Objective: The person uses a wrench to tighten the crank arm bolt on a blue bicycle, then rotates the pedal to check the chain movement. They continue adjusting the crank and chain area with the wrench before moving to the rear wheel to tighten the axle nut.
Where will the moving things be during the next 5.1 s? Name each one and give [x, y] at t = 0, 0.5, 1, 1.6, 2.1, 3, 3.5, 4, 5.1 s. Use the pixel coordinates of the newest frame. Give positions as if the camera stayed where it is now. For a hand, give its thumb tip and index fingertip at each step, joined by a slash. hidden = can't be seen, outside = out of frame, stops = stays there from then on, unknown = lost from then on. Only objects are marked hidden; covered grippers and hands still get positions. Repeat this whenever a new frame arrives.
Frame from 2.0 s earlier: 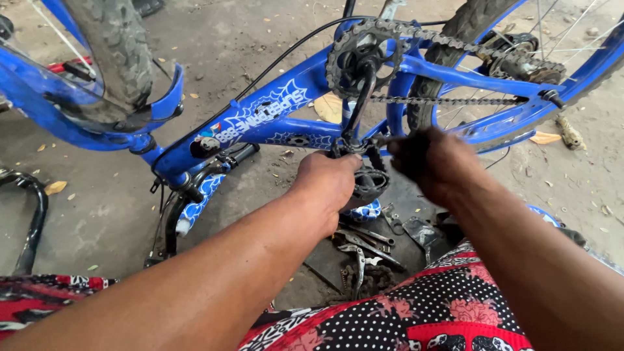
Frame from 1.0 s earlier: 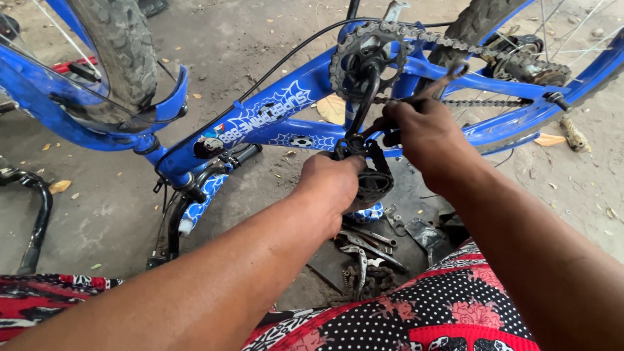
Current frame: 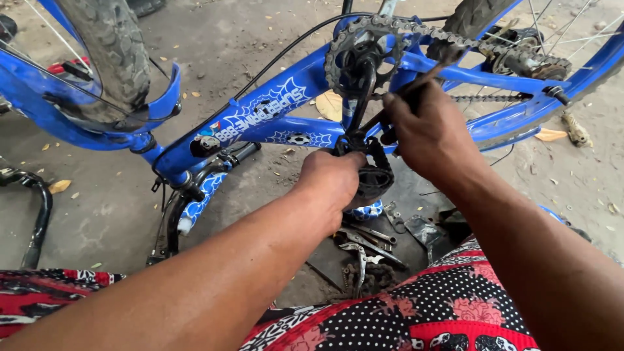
rusty combination wrench: [409, 90] [402, 118] [417, 111] [393, 81] [366, 73] [361, 79] [406, 98] [415, 105] [403, 129]
black bicycle pedal: [373, 174] [373, 173] [370, 173] [369, 174] [371, 178] [358, 181] [364, 178] [365, 178] [357, 187]
left hand: [364, 154]/[366, 166] [361, 151]/[357, 166] [360, 149]/[360, 164] [361, 151]/[364, 162] [364, 150]/[351, 154] [356, 142]/[358, 152] [346, 146]/[345, 150] [347, 145]/[340, 144] [352, 148]/[349, 151]
right hand: [386, 91]/[394, 103] [403, 111]/[382, 131] [413, 102]/[394, 115] [371, 94]/[382, 100] [348, 103]/[365, 99] [342, 94]/[359, 93] [386, 96]/[371, 111] [399, 101]/[383, 116] [430, 115]/[403, 119]

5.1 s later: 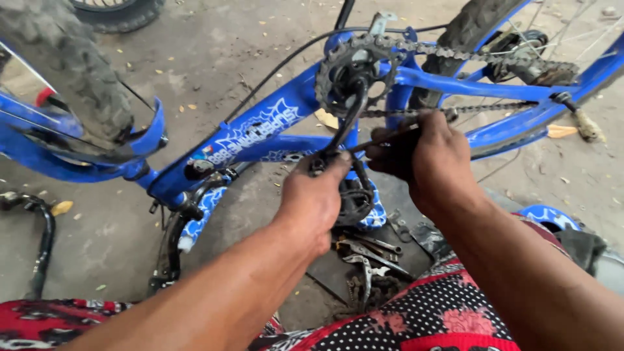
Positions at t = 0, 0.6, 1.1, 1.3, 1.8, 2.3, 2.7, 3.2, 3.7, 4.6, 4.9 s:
rusty combination wrench: [400, 132] [413, 117] [424, 104] [421, 97] [418, 110] [409, 114] [398, 153] [408, 132] [425, 99] hidden hidden
black bicycle pedal: [355, 195] [362, 186] [381, 182] [389, 183] [388, 185] [374, 189] [372, 188] [386, 187] stops
left hand: [347, 155]/[346, 157] [353, 147]/[349, 148] [381, 159]/[360, 156] [390, 157]/[371, 155] [389, 160]/[371, 152] [372, 165]/[357, 147] [370, 166]/[357, 149] [384, 162]/[370, 145] [387, 165]/[368, 146] [386, 158]/[368, 143] [386, 158]/[364, 143]
right hand: [428, 117]/[400, 122] [334, 170]/[318, 171] [483, 57]/[456, 78] [437, 47]/[426, 78] [429, 67]/[415, 96] [424, 84]/[401, 105] [409, 138]/[384, 142] [388, 165]/[373, 167] [441, 53]/[423, 78] [388, 160]/[365, 161] [384, 160]/[364, 165]

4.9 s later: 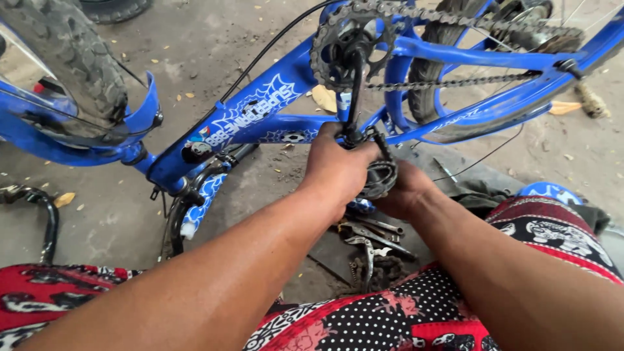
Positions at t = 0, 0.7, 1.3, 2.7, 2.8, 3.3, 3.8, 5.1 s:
rusty combination wrench: hidden [396, 83] [406, 117] [414, 89] [410, 95] [396, 119] hidden [407, 123]
right hand: [377, 149]/[358, 154] [401, 38]/[392, 71] [438, 94]/[412, 104] [437, 48]/[412, 76] [434, 55]/[402, 80] [423, 98]/[399, 109] [367, 156]/[351, 156] [430, 102]/[405, 112]

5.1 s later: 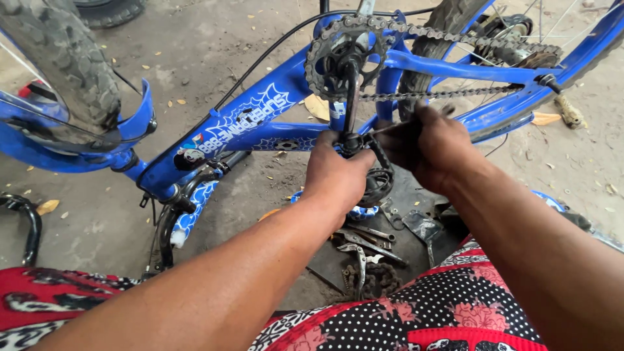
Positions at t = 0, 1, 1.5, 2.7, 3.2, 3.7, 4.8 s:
rusty combination wrench: [402, 127] [410, 97] [369, 79] [400, 98] [404, 109] [401, 101] [400, 129]
right hand: [424, 107]/[400, 116] [432, 52]/[421, 81] [349, 81]/[369, 85] [410, 66]/[391, 90] [423, 77]/[395, 94] [425, 58]/[439, 51] [423, 126]/[435, 123]

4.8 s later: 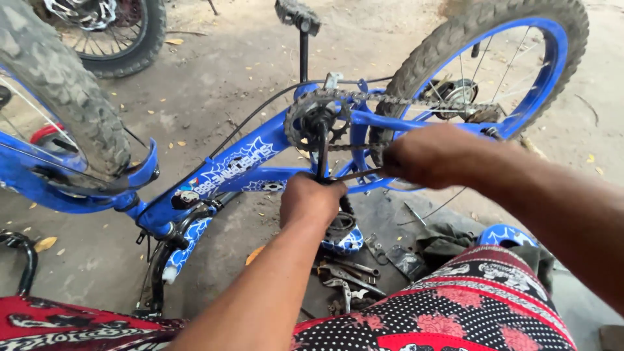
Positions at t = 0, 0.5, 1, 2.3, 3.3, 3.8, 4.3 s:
rusty combination wrench: [369, 173] [367, 162] [368, 153] [349, 172] [367, 184] [374, 189] [364, 166]
left hand: [343, 189]/[325, 189] [353, 182]/[335, 185] [353, 177]/[339, 180] [351, 184]/[330, 185] [344, 179]/[327, 181] [352, 176]/[335, 180] [352, 177]/[334, 183]
right hand: [386, 171]/[398, 167] [387, 159]/[365, 156] [388, 145]/[374, 148] [363, 167]/[375, 165] [350, 228]/[336, 207] [382, 197]/[383, 194] [376, 169]/[369, 162]

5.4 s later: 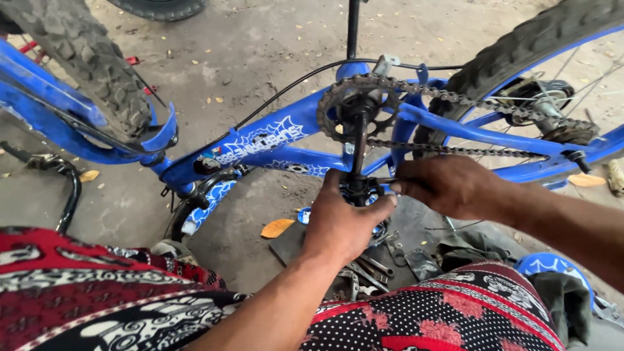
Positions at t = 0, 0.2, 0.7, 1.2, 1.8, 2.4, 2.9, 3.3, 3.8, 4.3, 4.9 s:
rusty combination wrench: [392, 180] [380, 187] [391, 178] [406, 164] [401, 164] [397, 173] [373, 182] [386, 181] [404, 180] [401, 159] [389, 163]
black bicycle pedal: [374, 222] [374, 224] [370, 215] [376, 212] [378, 212] [379, 217] [370, 221] [368, 218] [377, 216] [383, 212] [382, 209]
left hand: [391, 202]/[357, 176] [389, 201]/[354, 177] [385, 196]/[349, 172] [397, 198]/[355, 171] [397, 198]/[356, 175] [397, 201]/[355, 170] [387, 198]/[350, 169] [382, 196]/[351, 172] [393, 200]/[350, 177] [403, 198]/[352, 174] [403, 198]/[353, 170]
right hand: [397, 192]/[392, 181] [387, 213]/[380, 196] [359, 222]/[353, 213] [424, 175]/[404, 157] [425, 166]/[403, 164] [412, 181]/[405, 171] [382, 201]/[373, 185] [372, 219]/[362, 203] [415, 189]/[412, 180] [422, 155]/[416, 150] [417, 155]/[405, 157]

